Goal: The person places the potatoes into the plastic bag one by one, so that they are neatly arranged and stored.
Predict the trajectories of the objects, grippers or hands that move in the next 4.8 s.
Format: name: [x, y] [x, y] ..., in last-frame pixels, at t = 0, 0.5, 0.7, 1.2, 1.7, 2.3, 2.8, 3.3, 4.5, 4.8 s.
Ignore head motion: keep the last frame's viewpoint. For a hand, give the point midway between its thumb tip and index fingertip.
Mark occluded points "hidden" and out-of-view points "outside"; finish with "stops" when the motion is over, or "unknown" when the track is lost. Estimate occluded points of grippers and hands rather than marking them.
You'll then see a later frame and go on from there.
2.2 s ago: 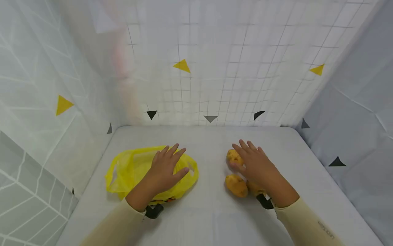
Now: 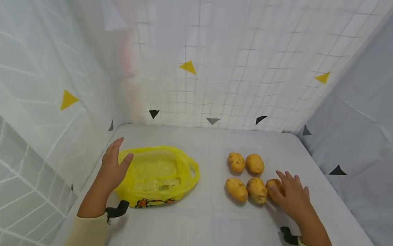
yellow potato: [274, 189] [274, 189] [274, 189] [274, 189] [274, 189] [276, 189] [276, 189] [280, 185] [262, 162] [259, 160]
left hand: [131, 145] [117, 146] [115, 148] [113, 153] [118, 159] [122, 162] [125, 165] stops

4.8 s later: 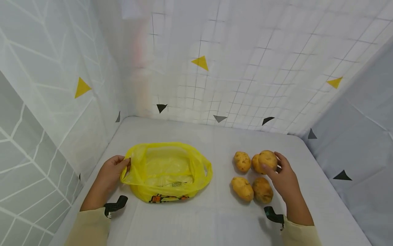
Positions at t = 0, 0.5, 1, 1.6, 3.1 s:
yellow potato: [268, 161] [257, 156] [250, 153] [242, 149] [223, 145]
right hand: [273, 156] [263, 151] [256, 149] [248, 145] [228, 141]

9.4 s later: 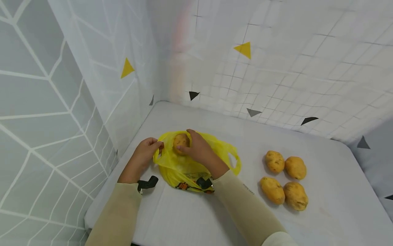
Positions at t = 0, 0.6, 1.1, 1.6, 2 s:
right hand: [186, 138] [194, 132] [201, 128] [214, 125] [229, 127]

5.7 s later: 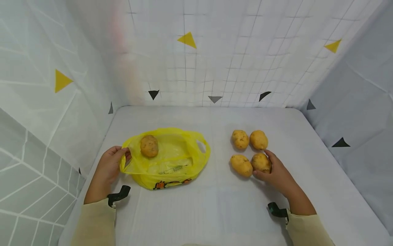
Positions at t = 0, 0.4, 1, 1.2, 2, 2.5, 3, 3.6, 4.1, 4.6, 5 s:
yellow potato: [261, 164] [260, 164] [264, 159] [263, 153] [238, 140] [220, 132] [200, 132] [174, 140] [161, 150] [157, 156] [155, 159]
right hand: [263, 160] [261, 160] [267, 154] [267, 149] [244, 135] [225, 128] [204, 128] [176, 137] [162, 148] [158, 153] [156, 157]

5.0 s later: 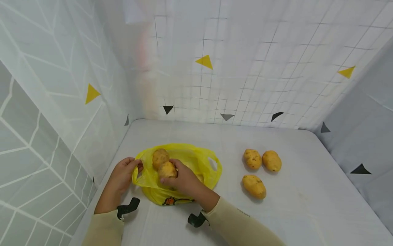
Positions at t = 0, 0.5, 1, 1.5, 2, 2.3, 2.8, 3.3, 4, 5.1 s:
yellow potato: [167, 172] [166, 174] [163, 178] [160, 180] [161, 178] [162, 178] stops
right hand: [168, 169] [167, 172] [164, 175] [160, 177] [161, 177] [162, 178] [168, 170] [180, 159] [200, 151] unknown

